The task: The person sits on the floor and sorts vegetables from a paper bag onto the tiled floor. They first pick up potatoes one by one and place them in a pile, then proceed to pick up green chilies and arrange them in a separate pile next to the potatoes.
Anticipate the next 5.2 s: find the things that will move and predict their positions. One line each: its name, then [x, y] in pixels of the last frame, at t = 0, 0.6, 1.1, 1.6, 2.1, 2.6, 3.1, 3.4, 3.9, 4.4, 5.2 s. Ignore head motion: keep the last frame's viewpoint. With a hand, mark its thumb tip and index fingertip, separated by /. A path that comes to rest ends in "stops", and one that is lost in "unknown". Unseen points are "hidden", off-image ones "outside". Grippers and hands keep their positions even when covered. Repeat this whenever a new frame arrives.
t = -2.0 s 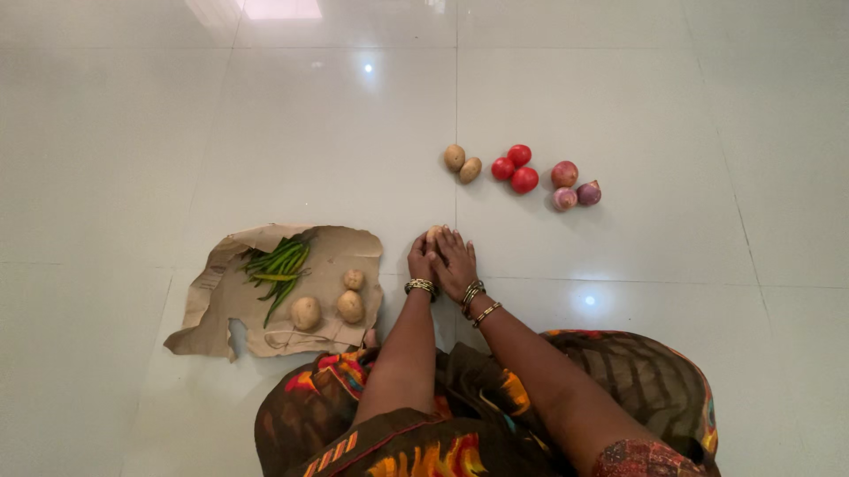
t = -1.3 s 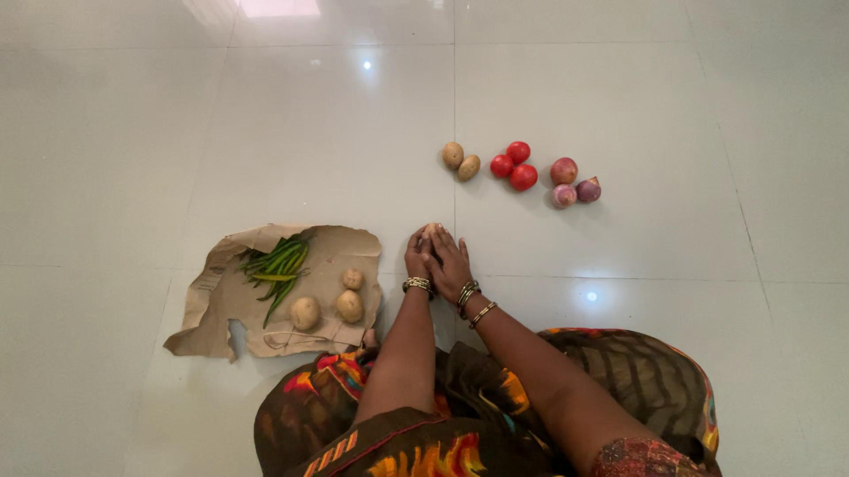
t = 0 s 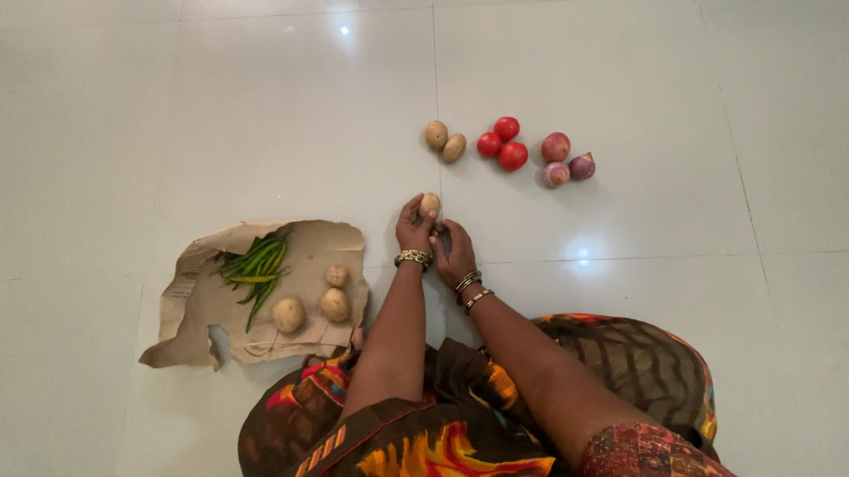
small oval potato: [430, 205] [429, 150] [432, 158] stops
large round potato: [288, 314] [288, 314] [288, 314] [288, 314] [289, 300] [291, 286] [395, 230] [425, 230] [419, 217] [422, 218] [413, 205]
left hand: [434, 212]/[423, 197] [418, 145]/[420, 144] [404, 154]/[396, 145] [262, 234]/[252, 235] [308, 287]/[291, 288] [315, 274]/[289, 260] [406, 216]/[393, 213] [436, 224]/[426, 224] [419, 217]/[421, 220] [437, 221]/[434, 214] [423, 213]/[427, 198]
right hand: [434, 239]/[443, 221] [424, 241]/[437, 217] [417, 245]/[432, 223] [430, 238]/[444, 220] [428, 247]/[444, 225] [427, 250]/[448, 225] [452, 229]/[454, 223] [430, 228]/[441, 211] [442, 209]/[429, 207] [431, 212]/[434, 194] [419, 214]/[432, 186]

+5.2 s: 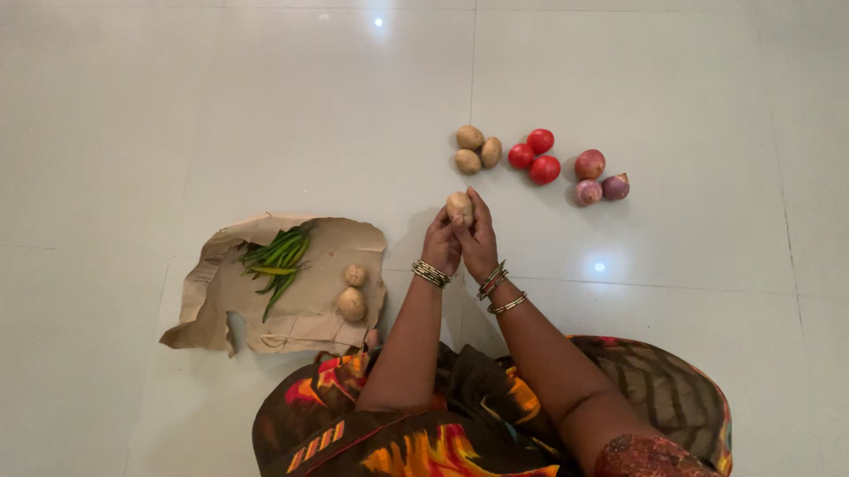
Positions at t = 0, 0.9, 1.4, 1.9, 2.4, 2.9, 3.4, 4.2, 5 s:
large round potato: [459, 208] [435, 202] [455, 204] [482, 213] [458, 211] stops
left hand: [457, 215]/[462, 201] [432, 203]/[432, 194] [444, 203]/[450, 194] [476, 223]/[469, 208] [464, 216]/[449, 202] [462, 221]/[453, 203] [469, 220]/[456, 208] [465, 214]/[459, 210] [461, 210]/[464, 208]
right hand: [456, 217]/[470, 190] [430, 240]/[451, 198] [452, 222]/[475, 193] [476, 211]/[496, 186] [442, 232]/[474, 192] [461, 215]/[484, 188] [447, 225]/[479, 189] [447, 227]/[478, 192] [442, 231]/[470, 193]

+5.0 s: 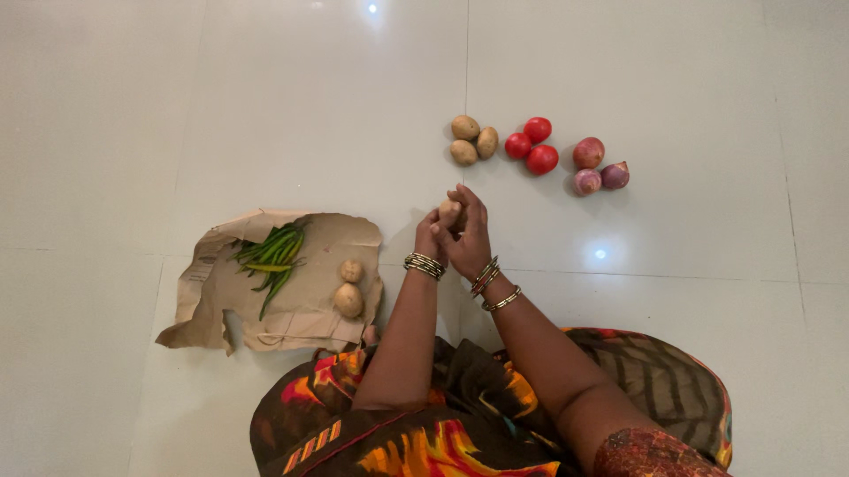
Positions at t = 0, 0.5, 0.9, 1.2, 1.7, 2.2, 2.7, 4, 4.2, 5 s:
large round potato: [451, 212] [452, 209] [453, 210] [464, 212] [436, 208] [458, 213] [473, 147] [470, 132] stops
small round potato: [350, 270] [350, 270] [350, 270] [350, 270] [350, 270] [350, 270] [350, 270] [493, 218] [498, 219] [446, 214]
left hand: [453, 205]/[457, 203] [443, 207]/[443, 208] [456, 204]/[453, 202] [462, 216]/[460, 207] [433, 200]/[429, 199] [443, 200]/[443, 200] [450, 182]/[448, 176] [442, 192]/[437, 189] [461, 212]/[458, 210] [439, 209]/[441, 206]
right hand: [433, 227]/[461, 188] [448, 211]/[467, 184] [434, 225]/[463, 186] [463, 202]/[477, 179] [423, 232]/[447, 192] [445, 234]/[460, 197] [451, 165]/[474, 132] [491, 208]/[491, 205] [503, 207]/[498, 206] [455, 218]/[454, 203]

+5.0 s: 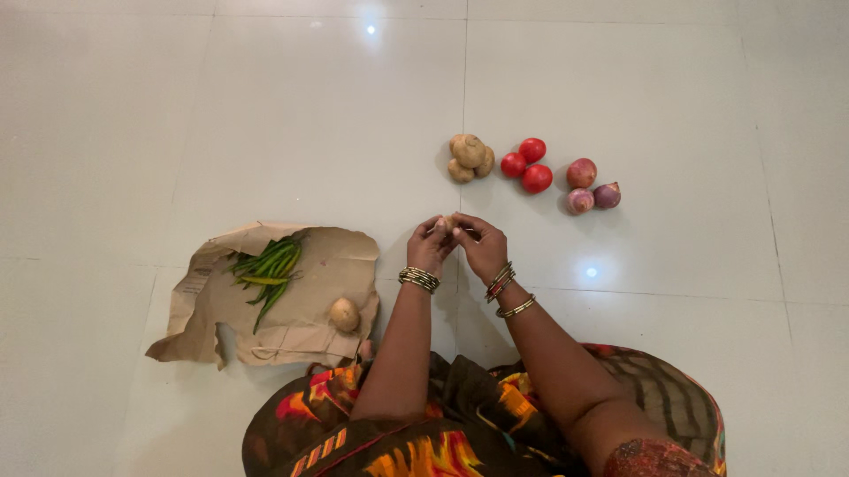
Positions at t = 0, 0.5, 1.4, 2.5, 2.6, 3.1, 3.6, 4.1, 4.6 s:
small round potato: [447, 225] [445, 215] [453, 217] [443, 214] [456, 218] [451, 214] [438, 214] [446, 208] hidden
left hand: [440, 221]/[441, 218] [438, 213]/[439, 205] [455, 222]/[448, 208] [446, 215]/[441, 202] [458, 221]/[451, 204] [452, 214]/[446, 208] [439, 211]/[434, 211] [453, 206]/[428, 195] [426, 190]/[407, 182]
right hand: [456, 230]/[456, 216] [459, 224]/[465, 202] [447, 231]/[463, 195] [437, 240]/[457, 198] [447, 232]/[468, 193] [441, 238]/[462, 196] [446, 240]/[447, 205] [446, 218]/[443, 196] [427, 160]/[428, 142]

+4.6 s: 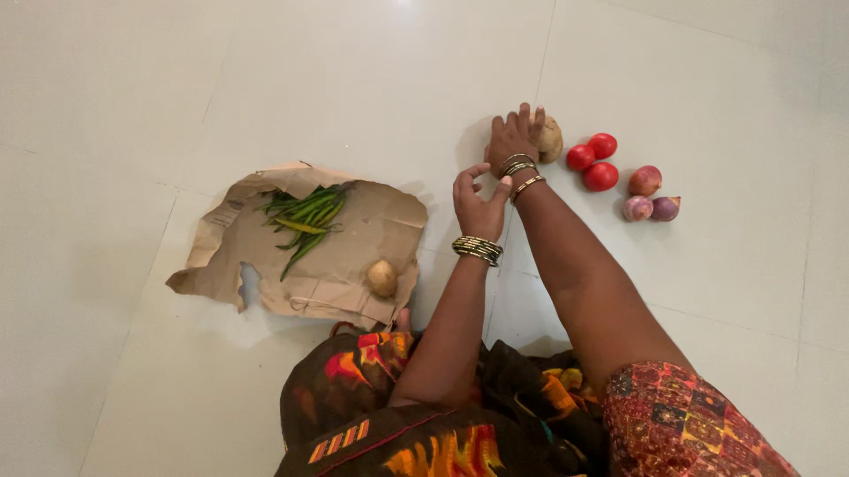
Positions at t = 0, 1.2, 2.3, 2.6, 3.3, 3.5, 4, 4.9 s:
medium tan potato: [382, 277] [440, 257] [508, 215] [539, 227] [542, 221] [541, 220] [547, 226] [513, 209]
left hand: [507, 181]/[486, 167] [502, 181]/[484, 172] [507, 206]/[505, 207] [536, 223]/[538, 221] [541, 233]/[540, 208] [538, 222]/[538, 202] [546, 229]/[543, 207] [511, 204]/[506, 194]
right hand: [496, 144]/[501, 123] [437, 277]/[440, 243] [519, 239]/[530, 210] [561, 226]/[562, 205] [554, 232]/[573, 202] [559, 227]/[572, 203] [550, 231]/[574, 202] [520, 249]/[549, 210]

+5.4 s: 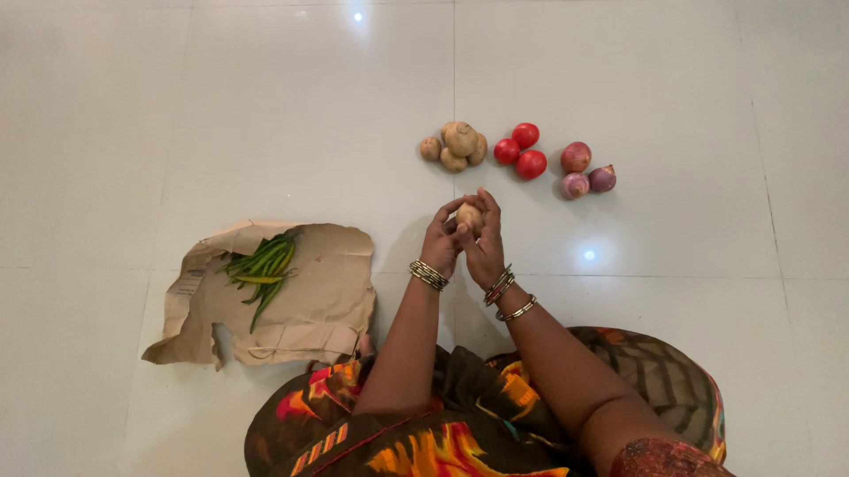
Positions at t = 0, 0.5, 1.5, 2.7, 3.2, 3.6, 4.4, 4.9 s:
medium tan potato: [468, 219] [456, 214] [433, 210] [439, 208] [472, 212] [460, 219] [459, 213] [466, 216]
left hand: [468, 222]/[463, 201] [456, 219]/[456, 197] [440, 210]/[429, 193] [439, 208]/[432, 192] [467, 223]/[464, 195] [468, 218]/[468, 202] [455, 216]/[450, 203] [463, 219]/[454, 205]
right hand: [462, 225]/[481, 190] [444, 238]/[465, 197] [437, 244]/[461, 202] [438, 245]/[467, 199] [463, 223]/[490, 190] [447, 235]/[476, 194] [452, 229]/[481, 193] [458, 224]/[486, 189]

